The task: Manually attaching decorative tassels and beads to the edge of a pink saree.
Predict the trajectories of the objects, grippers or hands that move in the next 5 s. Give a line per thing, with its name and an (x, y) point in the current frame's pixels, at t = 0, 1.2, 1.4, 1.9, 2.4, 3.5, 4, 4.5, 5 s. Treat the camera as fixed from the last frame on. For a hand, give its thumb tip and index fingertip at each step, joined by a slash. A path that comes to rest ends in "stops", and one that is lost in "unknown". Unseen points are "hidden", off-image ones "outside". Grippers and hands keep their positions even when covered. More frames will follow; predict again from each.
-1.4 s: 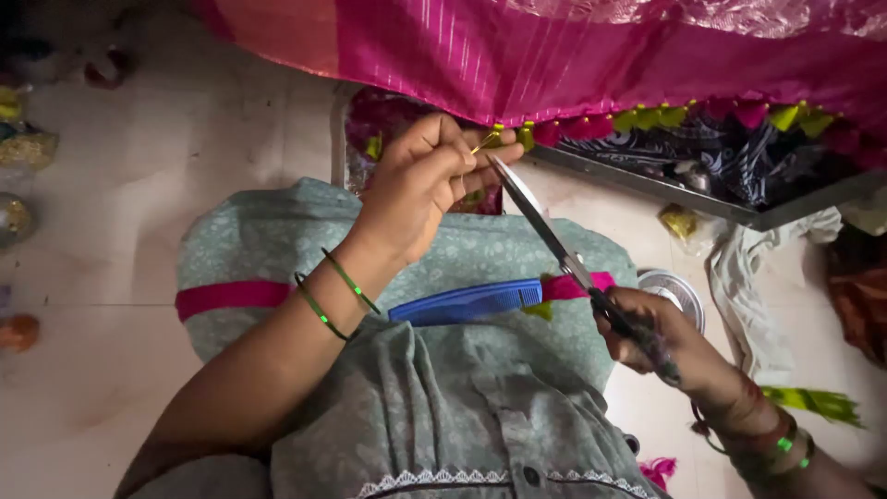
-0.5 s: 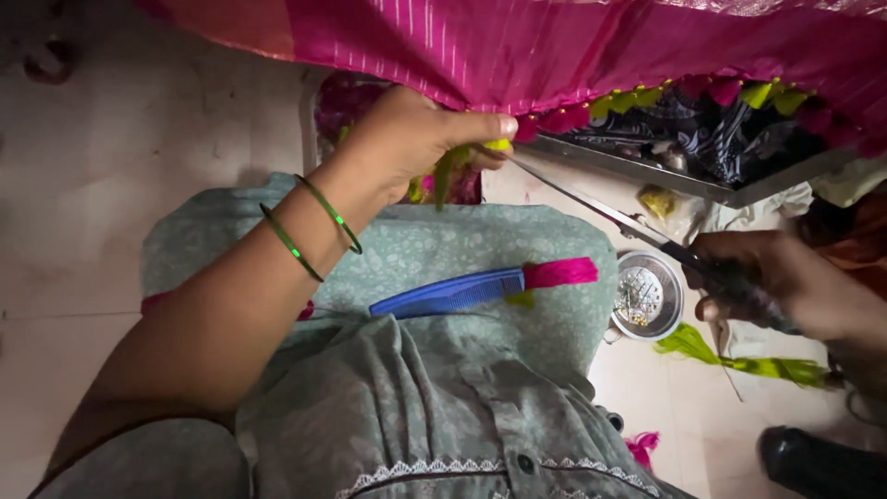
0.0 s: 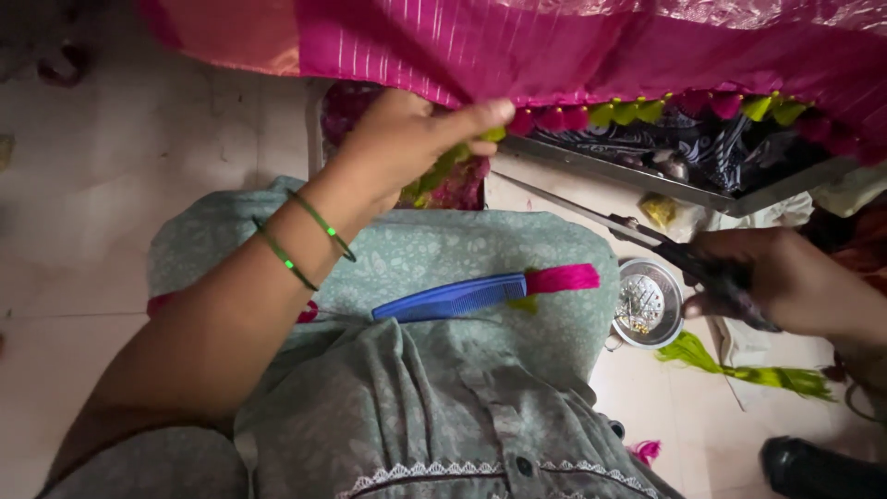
black-handled metal scissors: (646, 237) (580, 177) (588, 177) (553, 369) hidden hidden hidden hidden hidden
pink saree with tasselled edge: (520, 50) (528, 54) (528, 54) (528, 54) (528, 54) (540, 35) (536, 57) (549, 61) (584, 47)
lime-green silk thread bundle with needle: (443, 166) (457, 188) (453, 192) (365, 226) (345, 276) (491, 187) (497, 201) (497, 216) (500, 226)
left hand: (505, 117)/(506, 108) (464, 155)/(480, 161) (462, 151)/(479, 159) (365, 211)/(381, 215) (330, 273)/(350, 271) (482, 126)/(471, 175) (501, 175)/(511, 168) (514, 187)/(519, 181) (529, 164)/(544, 201)
right hand: (696, 304)/(683, 273) (608, 260)/(635, 201) (613, 262)/(637, 222) (590, 386)/(564, 364) (385, 256)/(362, 239) (531, 192)/(543, 180) (525, 186)/(513, 182) (537, 194)/(525, 191) (543, 184)/(541, 181)

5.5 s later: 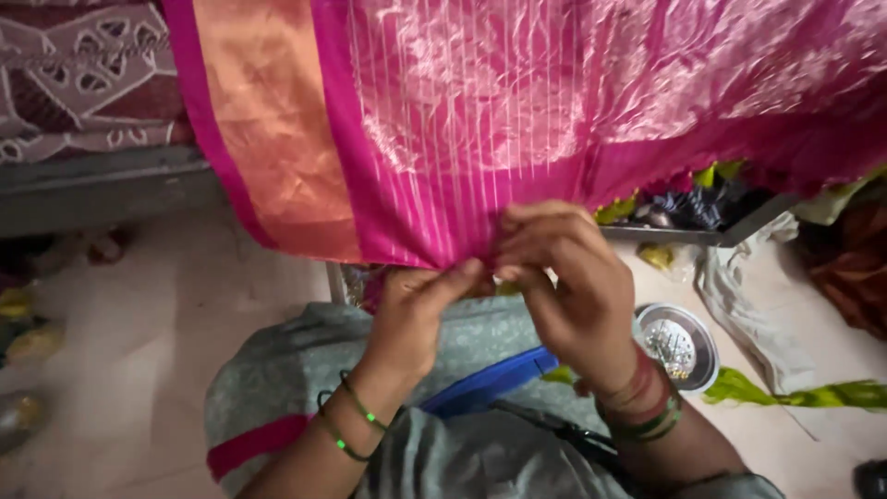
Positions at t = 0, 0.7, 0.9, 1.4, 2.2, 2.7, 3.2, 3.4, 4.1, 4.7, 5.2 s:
blue plastic comb: (492, 381) (492, 381) (492, 381) (492, 381) (492, 381) (492, 381) (463, 379) (485, 324) (541, 287) (526, 254) (453, 397)
pink saree with tasselled edge: (506, 118) (485, 137) (466, 151) (430, 158) (459, 163) (486, 220) (472, 216) (477, 196) (488, 173) (498, 165) (478, 162)
lime-green silk thread bundle with needle: (459, 301) (475, 280) (460, 276) (505, 207) (442, 261) (436, 266) (425, 262) (430, 253) (433, 267) (433, 248) (443, 262)
left hand: (474, 263)/(489, 278) (457, 237)/(483, 252) (450, 232)/(474, 228) (433, 233)/(457, 240) (435, 265)/(451, 267) (432, 229)/(434, 221) (428, 225)/(432, 223) (432, 218)/(440, 216) (437, 225)/(443, 213) (439, 224)/(444, 229) (444, 263)/(456, 264)
right hand: (507, 264)/(509, 255) (526, 200)/(531, 200) (513, 208)/(524, 207) (715, 155)/(692, 153) (468, 215)/(440, 233) (470, 268)/(470, 262) (471, 390)/(458, 374) (492, 331)/(478, 319) (516, 288)/(491, 275) (512, 257)/(488, 242) (468, 368)/(462, 322)

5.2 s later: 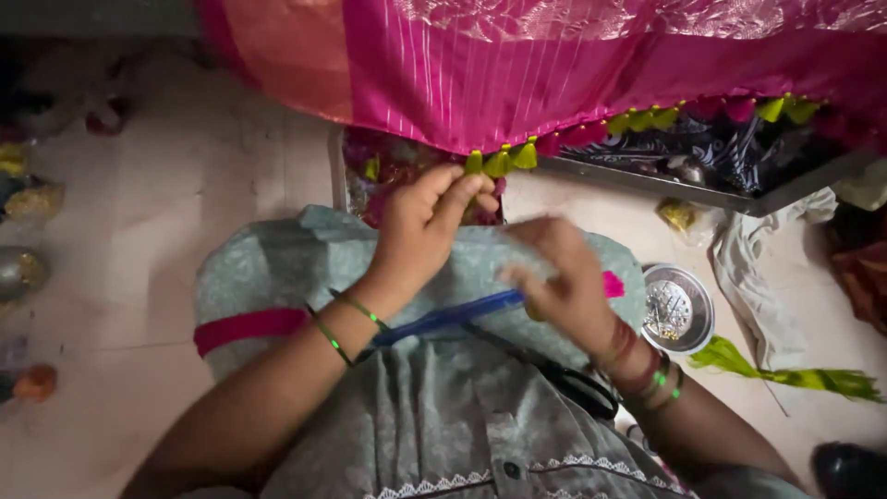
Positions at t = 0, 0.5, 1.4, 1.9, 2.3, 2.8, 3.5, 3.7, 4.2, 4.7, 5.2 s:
pink saree with tasselled edge: (534, 64) (538, 53) (529, 68) (540, 68) (532, 66) (596, 4) outside outside outside (565, 35) (525, 62)
lime-green silk thread bundle with needle: (474, 180) (474, 212) (487, 229) (475, 229) (478, 185) (503, 185) (495, 215) (484, 222) (493, 217) (489, 197) (465, 191)
left hand: (475, 181)/(486, 186) (468, 171)/(455, 153) (466, 164)/(462, 175) (480, 182)/(486, 172) (471, 179)/(487, 191) (498, 163)/(498, 183) (501, 173)/(504, 192) (507, 170)/(510, 177) (516, 176)/(512, 183) (484, 161)/(493, 172) (453, 155)/(467, 157)
right hand: (485, 299)/(485, 249) (493, 159)/(483, 170) (509, 241)/(480, 259) (473, 255)/(457, 281) (507, 167)/(473, 168) (504, 190)/(490, 185) (501, 202)/(491, 211) (612, 68)/(622, 67) outside (527, 244)/(525, 239) (823, 216)/(825, 211)

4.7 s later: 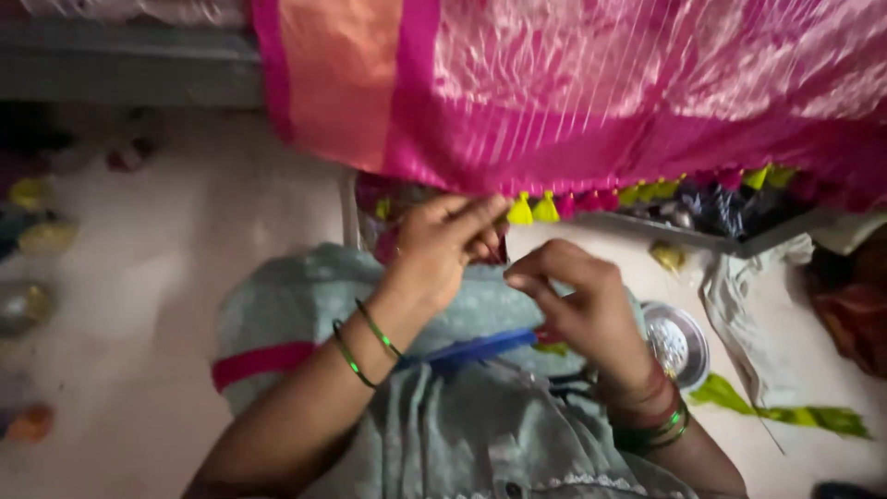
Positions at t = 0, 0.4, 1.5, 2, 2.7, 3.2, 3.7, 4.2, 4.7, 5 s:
pink saree with tasselled edge: (561, 94) (525, 119) (525, 136) (522, 131) (597, 111) (545, 117) (600, 117) (546, 117) (591, 111) (598, 110)
lime-green silk thread bundle with needle: (495, 236) (469, 233) (477, 251) (466, 245) (476, 227) (482, 215) (475, 230) (468, 244) (468, 233) (469, 225)
left hand: (490, 204)/(498, 213) (462, 198)/(475, 200) (480, 208)/(486, 222) (495, 222)/(492, 227) (472, 205)/(475, 196) (480, 214)/(483, 209) (464, 213)/(471, 201) (484, 218)/(485, 213) (472, 216)/(464, 212) (470, 222)/(465, 211)
right hand: (532, 280)/(530, 275) (800, 256)/(802, 252) (498, 269)/(493, 251) (532, 241)/(524, 233) (481, 180)/(483, 167) (519, 213)/(514, 199) (474, 180)/(461, 172) (514, 217)/(511, 201) (466, 199)/(453, 187) (472, 195)/(473, 184)

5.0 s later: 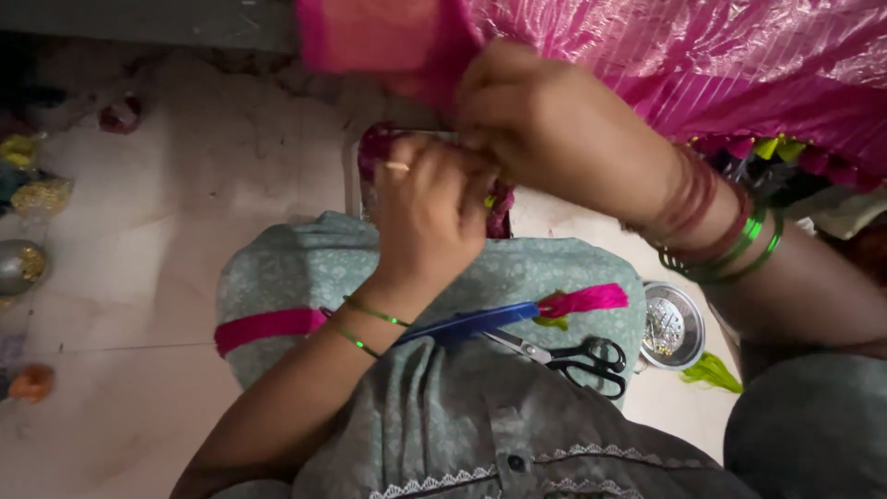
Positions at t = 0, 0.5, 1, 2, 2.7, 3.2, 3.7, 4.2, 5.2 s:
pink saree with tasselled edge: (631, 62) (555, 73) (548, 78) (536, 75) stops
lime-green silk thread bundle with needle: (485, 186) (488, 170) (495, 186) (500, 165) (500, 174) stops
left hand: (480, 185)/(476, 173) (487, 182)/(476, 171) (485, 183)/(473, 176) (490, 187)/(483, 182) (476, 184)/(474, 181) (471, 207)/(473, 194) (483, 208)/(488, 187) (472, 174)/(464, 174) (479, 177)/(473, 176)
right hand: (487, 154)/(489, 141) (508, 164)/(503, 164) (502, 159)/(494, 165) (524, 168)/(509, 153) (503, 181)/(500, 162) (519, 147)/(518, 142) (497, 183)/(495, 184) (521, 183)/(510, 167) (505, 166)/(515, 123)

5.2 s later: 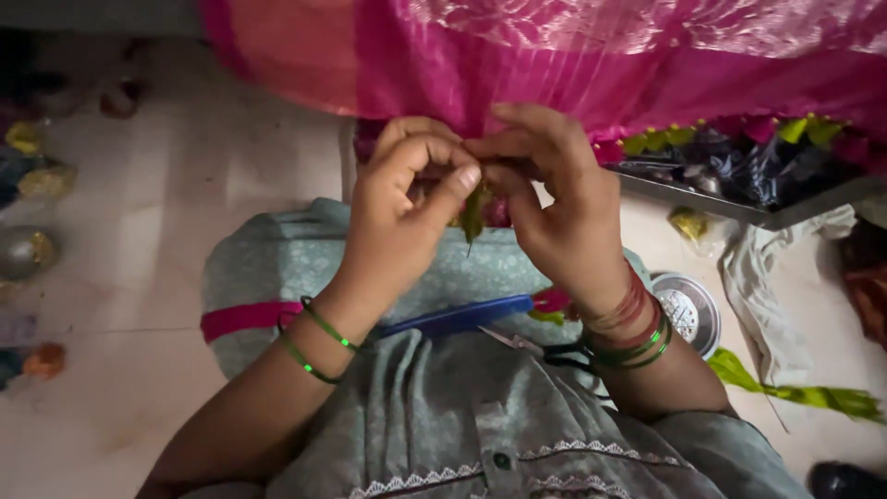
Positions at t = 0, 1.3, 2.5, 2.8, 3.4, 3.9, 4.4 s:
black-handled metal scissors: (546, 352) (546, 352) (569, 374) (609, 423) (573, 269) (616, 240) (588, 186)
lime-green silk thread bundle with needle: (473, 212) (473, 212) (487, 141) (489, 165) (441, 212) (431, 156) (446, 199)
thin gold binding thread: hidden (484, 174) (465, 130) (463, 137) (458, 152) hidden hidden
left hand: (475, 173)/(469, 173) (459, 166)/(450, 167) (452, 142)/(446, 142) (460, 152)/(454, 151) (439, 163)/(436, 167) (462, 120)/(462, 129) (460, 160)/(464, 162)
right hand: (500, 162)/(508, 117) (523, 172)/(536, 170) (593, 383)/(586, 364) (612, 450)/(591, 415) (617, 339)/(616, 331) (635, 319)/(650, 292) (614, 265)/(637, 215)

